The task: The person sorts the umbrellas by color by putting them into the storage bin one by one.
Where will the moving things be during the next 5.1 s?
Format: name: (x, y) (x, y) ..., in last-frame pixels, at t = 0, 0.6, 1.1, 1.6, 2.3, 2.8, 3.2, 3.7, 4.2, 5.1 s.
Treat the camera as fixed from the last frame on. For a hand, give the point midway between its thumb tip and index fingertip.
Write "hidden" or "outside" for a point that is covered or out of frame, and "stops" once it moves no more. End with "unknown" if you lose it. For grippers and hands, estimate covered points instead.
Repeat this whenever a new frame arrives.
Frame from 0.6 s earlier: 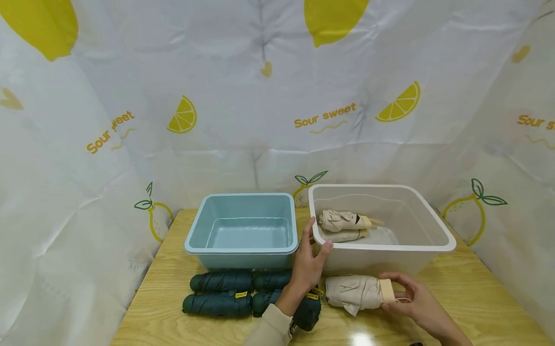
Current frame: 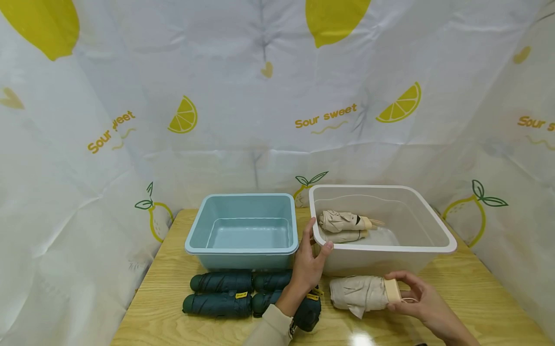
beige folded umbrella: (364, 293) (372, 290) (379, 282) (382, 275) (388, 259) (385, 236) (378, 220) (366, 201) (356, 195) (340, 200)
right hand: (395, 292) (406, 288) (414, 280) (421, 272) (429, 257) (426, 235) (416, 218) (400, 200) (385, 190) (361, 194)

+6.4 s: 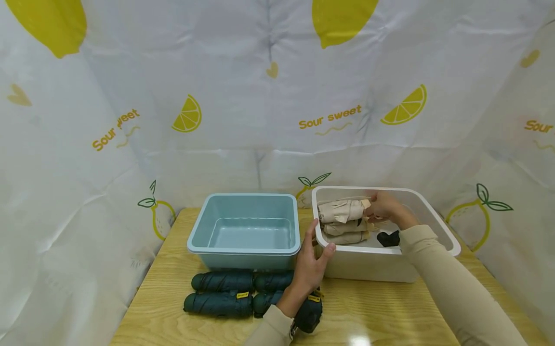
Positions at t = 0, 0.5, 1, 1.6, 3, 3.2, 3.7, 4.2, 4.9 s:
left hand: (331, 232) (331, 232) (331, 232) (331, 241) (214, 227) (212, 229) (209, 232) stops
right hand: (375, 211) (375, 209) (372, 203) (371, 218) (317, 295) (315, 302) (316, 308) stops

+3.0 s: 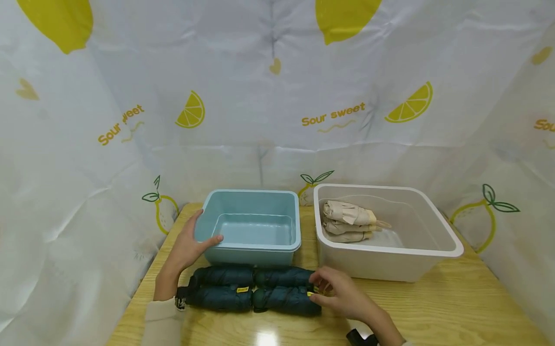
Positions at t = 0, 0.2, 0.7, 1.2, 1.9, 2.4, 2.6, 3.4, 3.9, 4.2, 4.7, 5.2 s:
dark green folded umbrella: (287, 301) (287, 300) (286, 300) (288, 301) (291, 303) (291, 300) (292, 298) (292, 295) (293, 285) (292, 282) (291, 276) (287, 266)
right hand: (316, 293) (314, 299) (315, 305) (314, 309) (316, 309) (316, 298) (317, 295) (316, 293) (320, 287) (320, 283) (321, 276) (318, 265)

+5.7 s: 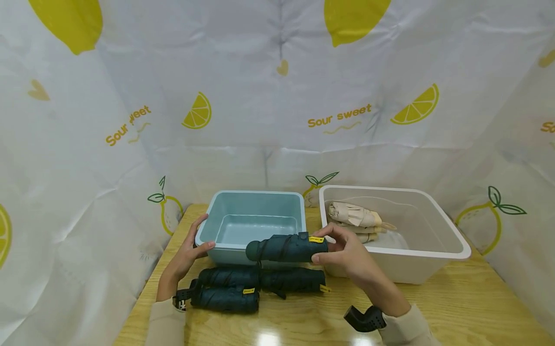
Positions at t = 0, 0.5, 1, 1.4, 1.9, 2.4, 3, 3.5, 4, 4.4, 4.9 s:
dark green folded umbrella: (288, 248) (283, 234) (277, 220) (273, 213) (267, 208) (260, 205) (255, 204) (252, 207) (254, 211) (254, 215) (255, 219)
right hand: (320, 250) (315, 237) (310, 223) (305, 214) (297, 209) (285, 204) (274, 200) (269, 202) (268, 206) (266, 209) (274, 209)

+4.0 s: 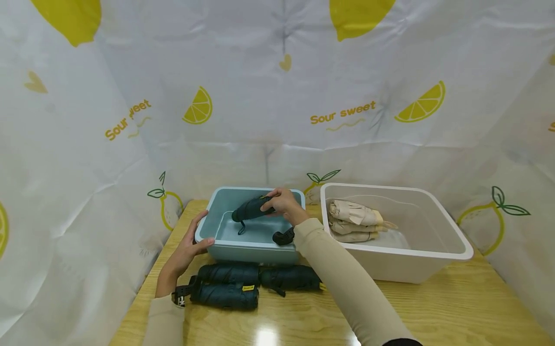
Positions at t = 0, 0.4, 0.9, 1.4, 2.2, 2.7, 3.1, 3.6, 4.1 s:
dark green folded umbrella: (255, 209) (255, 212) (256, 216) (253, 227) stops
right hand: (269, 203) (266, 206) (275, 207) (271, 202) (314, 269) (314, 281) stops

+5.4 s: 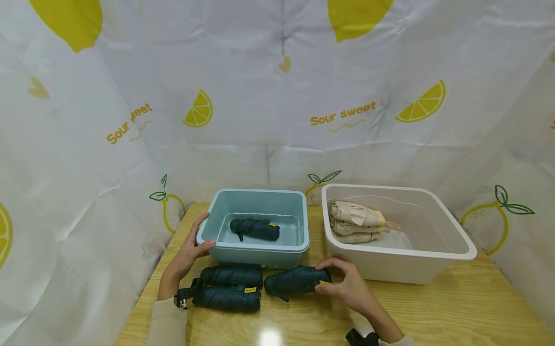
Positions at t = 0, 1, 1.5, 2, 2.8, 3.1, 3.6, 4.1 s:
dark green folded umbrella: (297, 281) (295, 273) (287, 251) (275, 231) (261, 218) (254, 217) (245, 218) (240, 217)
right hand: (322, 280) (325, 274) (320, 252) (306, 231) (286, 217) (276, 214) (262, 211) (252, 210)

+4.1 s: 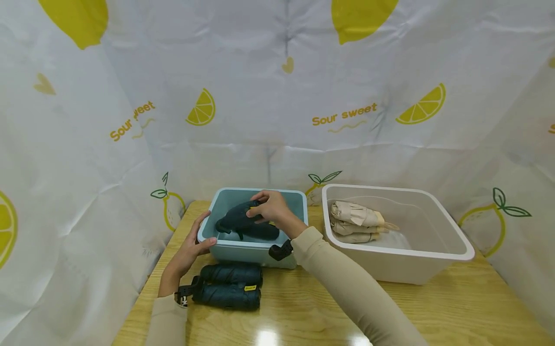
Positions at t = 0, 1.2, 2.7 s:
dark green folded umbrella: (241, 215) (243, 221) (247, 238)
right hand: (254, 208) (255, 212) (264, 216)

